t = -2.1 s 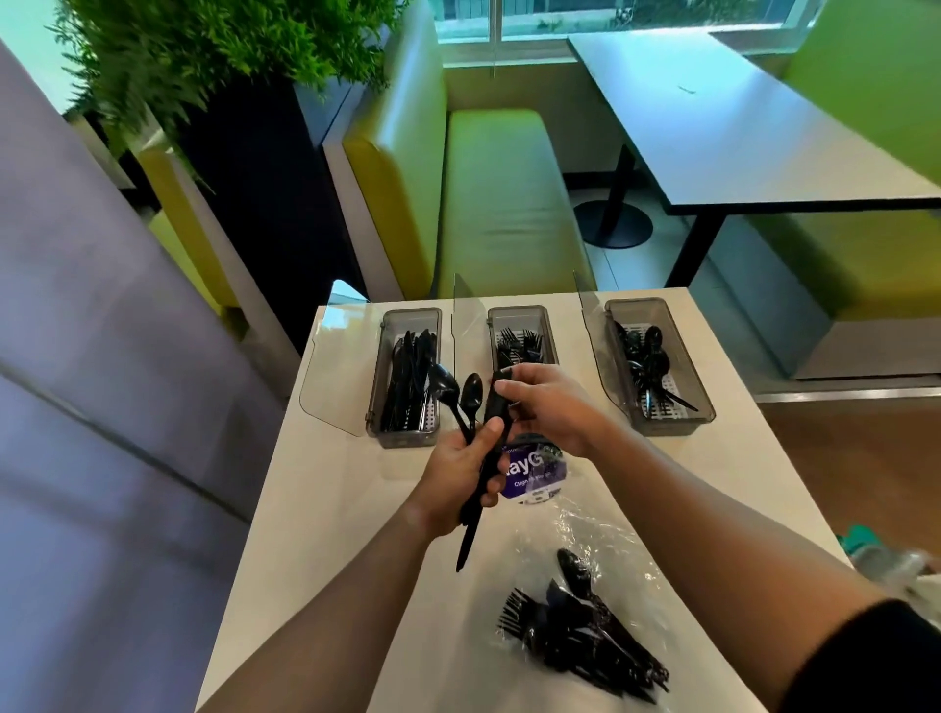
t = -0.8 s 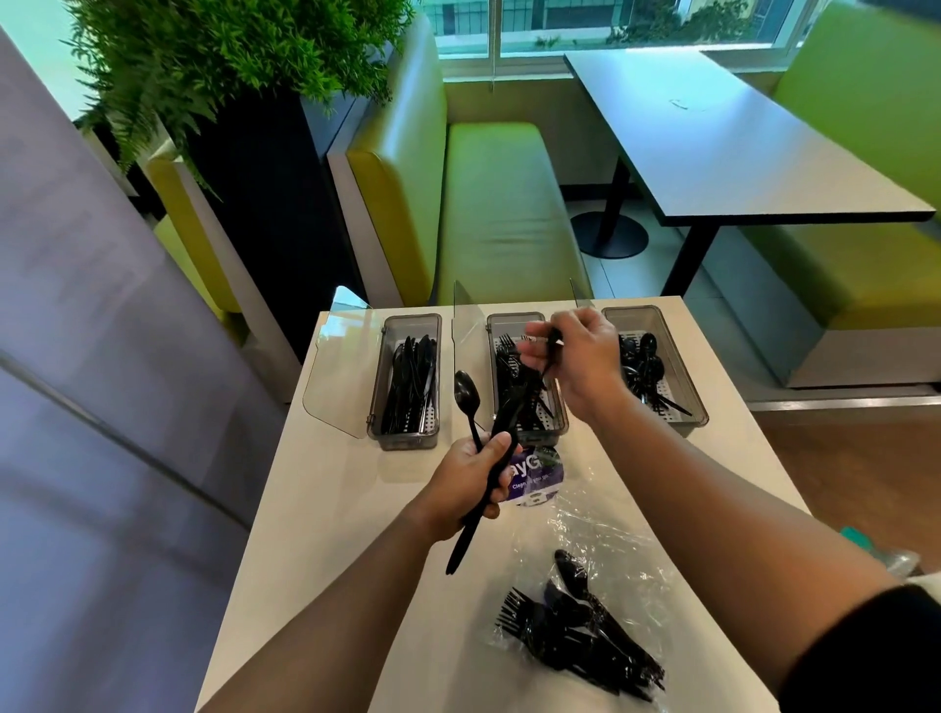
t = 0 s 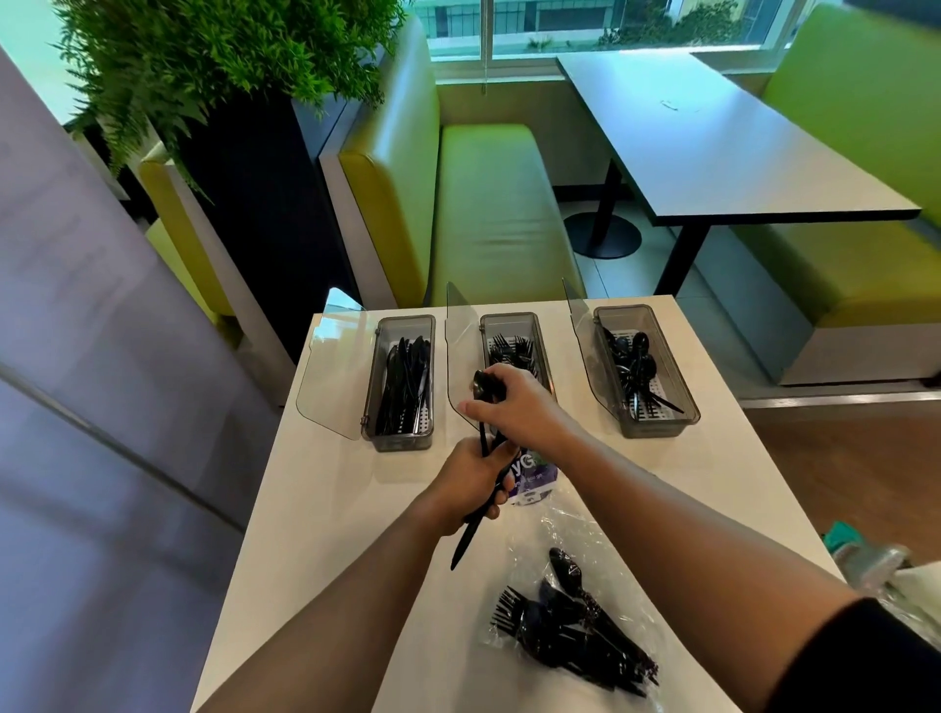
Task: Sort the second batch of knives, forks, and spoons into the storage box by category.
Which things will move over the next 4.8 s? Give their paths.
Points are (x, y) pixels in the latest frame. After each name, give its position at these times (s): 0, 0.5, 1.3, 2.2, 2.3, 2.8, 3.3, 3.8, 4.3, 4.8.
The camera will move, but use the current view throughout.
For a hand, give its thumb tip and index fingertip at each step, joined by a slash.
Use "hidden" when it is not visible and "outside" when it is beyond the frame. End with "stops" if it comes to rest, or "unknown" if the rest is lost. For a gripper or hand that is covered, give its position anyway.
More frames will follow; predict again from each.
bunch of black plastic spoons: (487, 400) (586, 319) (650, 379) (645, 371) (643, 372) (649, 372) hidden hidden hidden hidden
bunch of black plastic knives: (487, 478) (508, 471) (550, 424) (545, 427) (545, 429) (533, 439) (513, 459) (468, 477) (449, 466) (447, 462)
left hand: (517, 440)/(519, 460) (533, 436)/(535, 448) (561, 400)/(562, 412) (555, 402)/(554, 414) (555, 403)/(554, 415) (549, 405)/(552, 419) (534, 413)/(546, 436) (492, 440)/(500, 447) (463, 417)/(479, 438) (447, 416)/(468, 431)
right hand: (459, 399)/(471, 390) (589, 274)/(569, 277) (651, 374)/(640, 362) (655, 349)/(647, 333) (652, 351)/(643, 334) (667, 339)/(658, 329) (525, 375)/(521, 382) (489, 393)/(479, 383) (474, 418)/(475, 424) (459, 424)/(460, 427)

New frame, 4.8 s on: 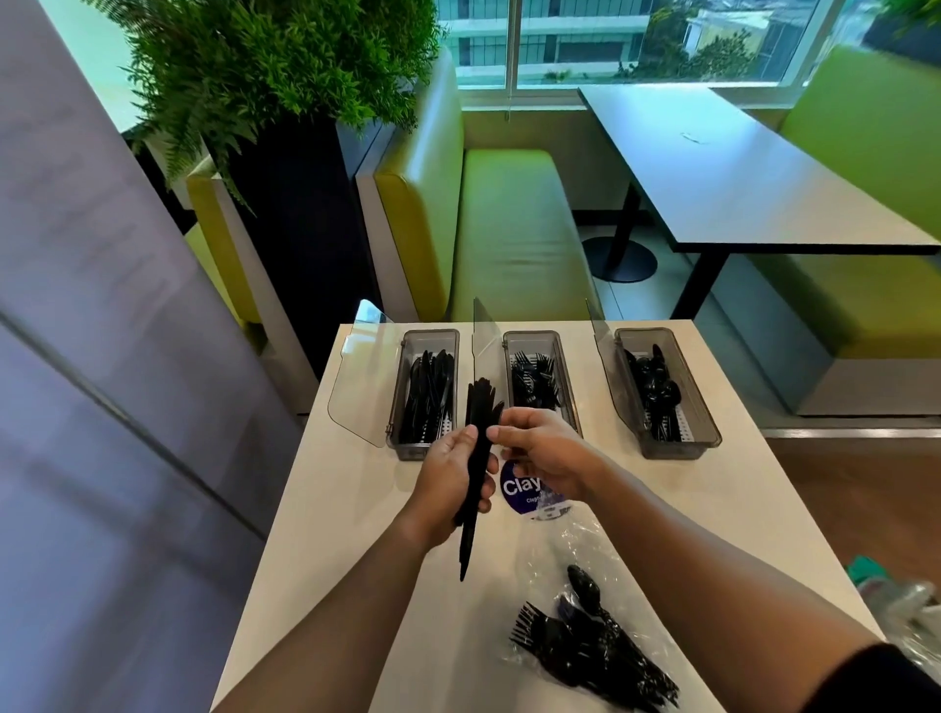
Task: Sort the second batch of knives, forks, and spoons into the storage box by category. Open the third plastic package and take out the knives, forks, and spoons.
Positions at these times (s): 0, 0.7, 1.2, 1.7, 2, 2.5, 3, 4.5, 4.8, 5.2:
bunch of black plastic knives: (475, 470) (406, 409) (424, 429) (398, 365) (428, 389) (434, 384) (435, 398) stops
clear plastic bag: (591, 603) (591, 603) (591, 603) (591, 603) (591, 603) (591, 603) (591, 603) (570, 552) (569, 513) (569, 526)
bundle of mixed black plastic cutlery: (593, 647) (593, 647) (593, 647) (593, 647) (593, 647) (593, 647) (593, 647) (593, 647) (557, 516) (550, 534)
left hand: (475, 426)/(495, 441) (408, 385)/(417, 384) (437, 425)/(448, 430) (402, 370)/(411, 375) (429, 405)/(436, 407) (446, 408)/(439, 407) (472, 414)/(466, 423) (536, 449)/(538, 455) (554, 428)/(561, 435) (573, 445)/(576, 453)
right hand: (486, 434)/(487, 437) (444, 511)/(433, 499) (427, 465)/(423, 468) (478, 419)/(461, 420) (519, 417)/(506, 414) (534, 415)/(520, 412) (588, 418)/(576, 420) (595, 524)/(597, 525) (570, 539)/(571, 526) (551, 519)/(544, 522)

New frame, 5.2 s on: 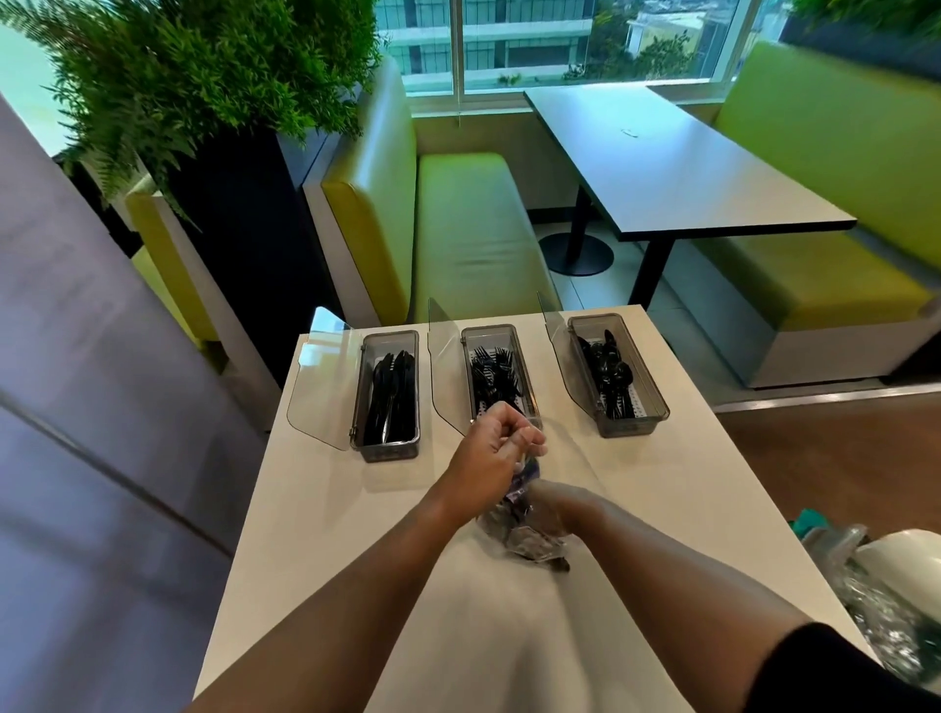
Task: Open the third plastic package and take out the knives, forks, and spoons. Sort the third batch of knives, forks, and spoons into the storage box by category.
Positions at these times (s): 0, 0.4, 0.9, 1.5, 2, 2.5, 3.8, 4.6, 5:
clear plastic bag: (532, 507) (530, 511) (524, 514) (554, 477) (558, 467) (540, 453) (527, 604) stops
bundle of mixed black plastic cutlery: (518, 517) (507, 530) (506, 524) (522, 485) (545, 483) (567, 426) (498, 436) stops
left hand: (524, 426)/(528, 434) (541, 430)/(543, 438) (540, 420)/(542, 427) (464, 432)/(482, 429) (462, 436)/(474, 433) (444, 445)/(458, 445) (511, 413)/(530, 426) (508, 417)/(509, 411) (515, 423)/(518, 426)
right hand: (514, 501)/(509, 506) (506, 495)/(502, 499) (489, 555)/(489, 527) (504, 503)/(490, 477) (522, 502)/(511, 481) (542, 443)/(534, 438) (494, 440)/(501, 410) (498, 383)/(506, 389) (525, 404)/(520, 417)

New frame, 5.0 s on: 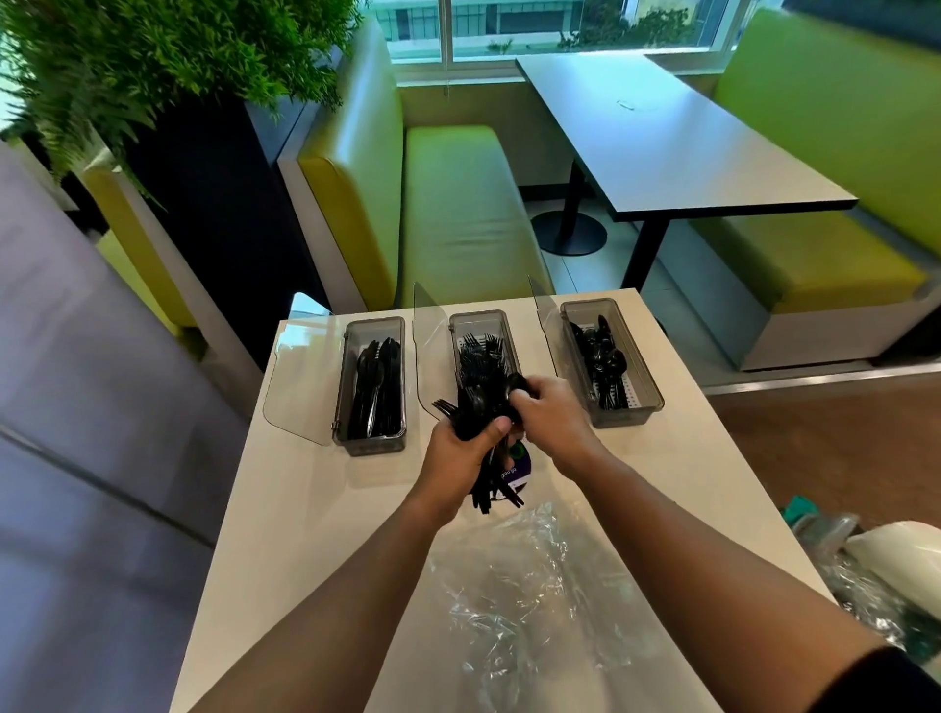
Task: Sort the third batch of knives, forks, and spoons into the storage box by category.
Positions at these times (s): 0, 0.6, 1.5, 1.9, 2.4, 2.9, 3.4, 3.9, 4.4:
bundle of mixed black plastic cutlery: (484, 438) (491, 442) (509, 430) (512, 430) (513, 432) (513, 432) (508, 435) (497, 449) (492, 455)
few black plastic spoons: (518, 400) (524, 407) (630, 344) (616, 363) (613, 360) (611, 358) hidden hidden hidden
left hand: (505, 420)/(508, 423) (502, 419)/(513, 415) (533, 412)/(535, 425) (530, 408)/(532, 423) (529, 409)/(534, 422) (546, 417)/(534, 433) (538, 424)/(540, 430) (528, 444)/(523, 449) (518, 434)/(524, 438)
right hand: (515, 399)/(510, 413) (504, 393)/(497, 398) (623, 310)/(616, 318) (604, 360)/(606, 353) (611, 352)/(624, 331) (624, 353)/(623, 343) (518, 375)/(511, 385) (513, 386)/(502, 386) (522, 368)/(507, 362)

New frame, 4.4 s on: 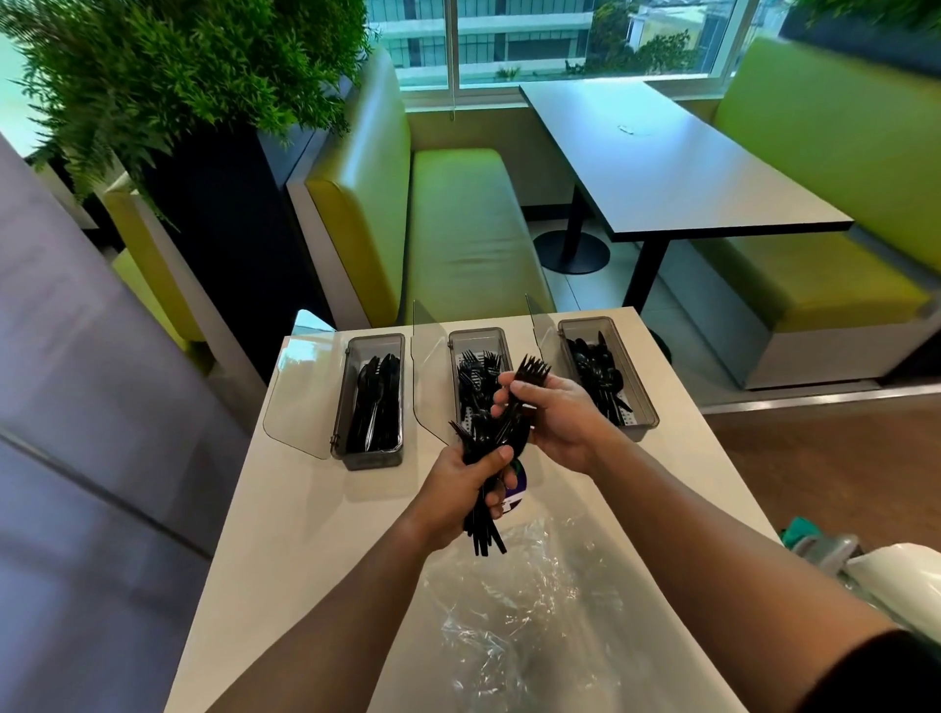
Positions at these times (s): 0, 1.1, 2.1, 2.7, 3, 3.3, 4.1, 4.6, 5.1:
bundle of mixed black plastic cutlery: (484, 470) (458, 459) (473, 446) (482, 446) (479, 448) (462, 454) (445, 448) (451, 450) (515, 432)
bunch of black plastic forks: (519, 400) (475, 418) (508, 416) (517, 392) (513, 390) (523, 346) (478, 388) stops
left hand: (509, 449)/(515, 453) (479, 448)/(474, 430) (488, 455)/(475, 436) (498, 453)/(501, 423) (491, 456)/(495, 436) (473, 462)/(474, 447) (459, 454)/(462, 451) (470, 435)/(475, 460) (543, 442)/(528, 460)
right hand: (514, 384)/(499, 379) (441, 431)/(455, 427) (473, 408)/(478, 406) (496, 384)/(499, 387) (488, 376)/(490, 384) (509, 317)/(513, 321) (492, 382)/(490, 376) (504, 363)/(499, 364) (516, 410)/(497, 423)

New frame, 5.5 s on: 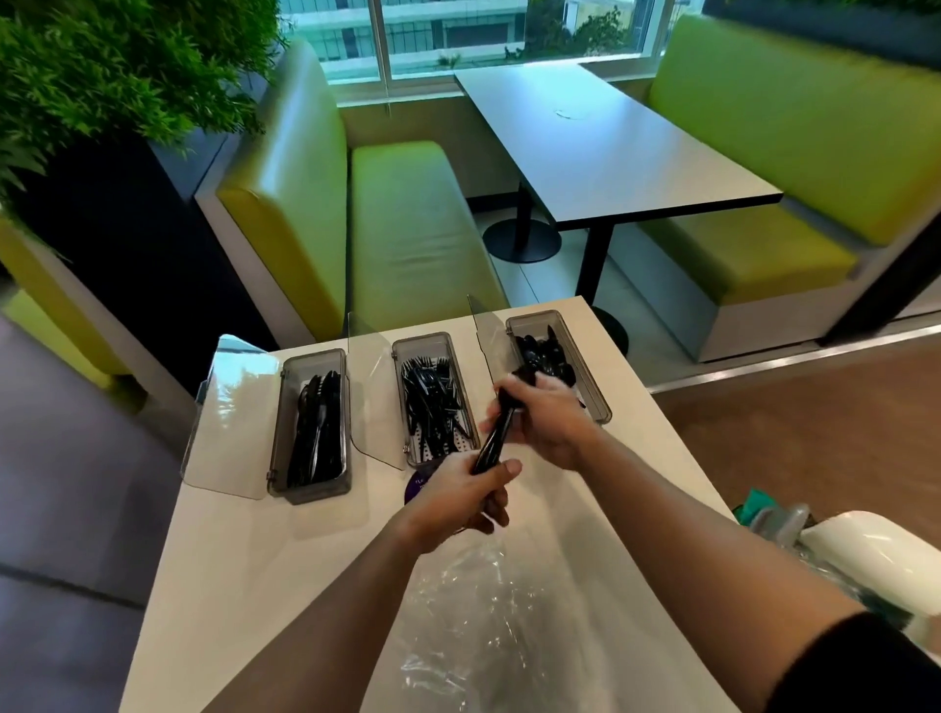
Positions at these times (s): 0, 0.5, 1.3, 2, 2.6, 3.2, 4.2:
bundle of mixed black plastic cutlery: (503, 420) (570, 369) (566, 374) hidden hidden hidden hidden
clear hinged storage box lid: (491, 350) (491, 350) (507, 363) (527, 355) (561, 359) (563, 365) (555, 369)
left hand: (520, 466)/(510, 479) (502, 395)/(488, 376) (503, 402)/(486, 382) (543, 396)/(525, 366) (597, 415)/(581, 390) (575, 410)/(569, 392) (363, 445)/(366, 435)
right hand: (503, 381)/(496, 387) (551, 353)/(557, 351) (591, 351)/(580, 346) (591, 425)/(594, 388) (591, 426)/(590, 394) (610, 407)/(603, 375) (464, 454)/(473, 413)

